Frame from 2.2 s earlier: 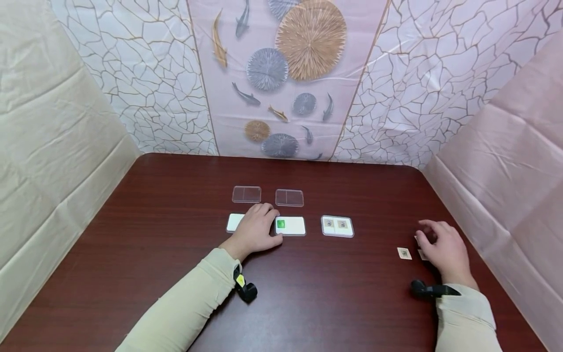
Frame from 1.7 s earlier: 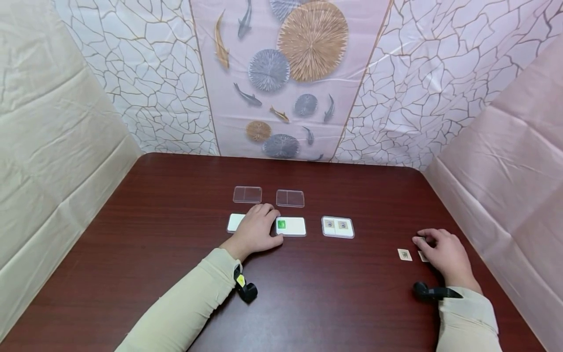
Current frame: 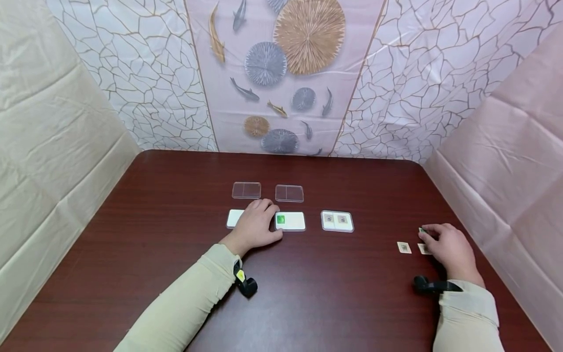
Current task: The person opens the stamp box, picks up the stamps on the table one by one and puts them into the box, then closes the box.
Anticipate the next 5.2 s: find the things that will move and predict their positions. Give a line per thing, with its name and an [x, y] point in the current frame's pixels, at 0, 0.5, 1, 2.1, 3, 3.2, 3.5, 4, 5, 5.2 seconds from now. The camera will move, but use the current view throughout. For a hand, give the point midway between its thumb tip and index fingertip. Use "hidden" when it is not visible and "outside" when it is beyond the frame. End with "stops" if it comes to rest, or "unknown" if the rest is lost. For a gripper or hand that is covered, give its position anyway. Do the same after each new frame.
green stamp: [421, 231] [422, 229] [427, 230] [297, 217] stops
clear plastic lid: [289, 194] [289, 194] [289, 194] [289, 194] [289, 194] [289, 194] [289, 194] [289, 209] [289, 219] [289, 220]
right hand: [425, 230] [426, 229] [434, 223] [303, 213] [300, 216] [301, 206] [299, 192] [301, 208] [300, 217] [300, 217]

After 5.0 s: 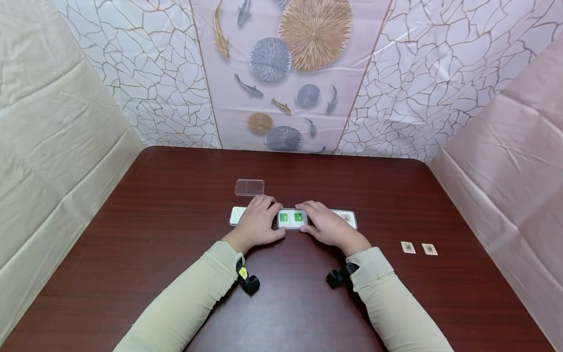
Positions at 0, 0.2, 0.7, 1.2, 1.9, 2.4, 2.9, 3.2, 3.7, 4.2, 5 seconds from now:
beige stamp: [408, 247] [408, 247] [408, 247] [408, 247] [408, 247] [408, 247] [407, 243] [400, 239] [359, 215] [297, 206] hidden
left hand: [287, 218] [287, 218] [287, 217] [289, 215] [254, 213] [244, 214] stops
right hand: [303, 216] [303, 216] [303, 215] [306, 214] [364, 213] [408, 242] [408, 243] [402, 235] [364, 211] [302, 203] [245, 207]

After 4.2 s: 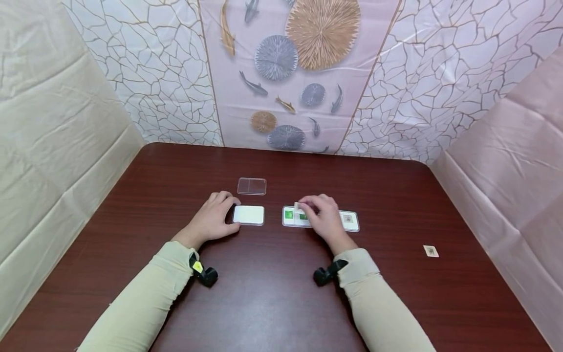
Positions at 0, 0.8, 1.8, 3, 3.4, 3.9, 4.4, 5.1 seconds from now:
beige stamp: [300, 206] hidden [242, 213] stops
beige stamp: [431, 251] [431, 251] [431, 251] [431, 250] [430, 249] [421, 239] [358, 208] [267, 208]
right hand: [305, 203] [248, 206] [260, 205] [432, 249] [433, 248] [427, 235] [368, 205] [276, 203]

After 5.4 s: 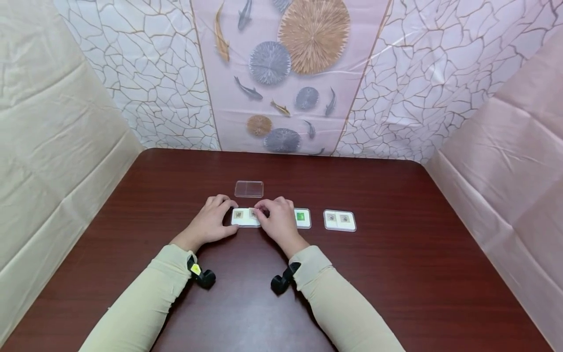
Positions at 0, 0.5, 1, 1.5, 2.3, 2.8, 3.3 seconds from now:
clear plastic lid: [249, 189] [249, 189] [249, 189] [249, 190] [246, 216] [247, 217] [252, 216]
right hand: [261, 209] [259, 211] [262, 191] [259, 191] [258, 214] [260, 215] [264, 214]

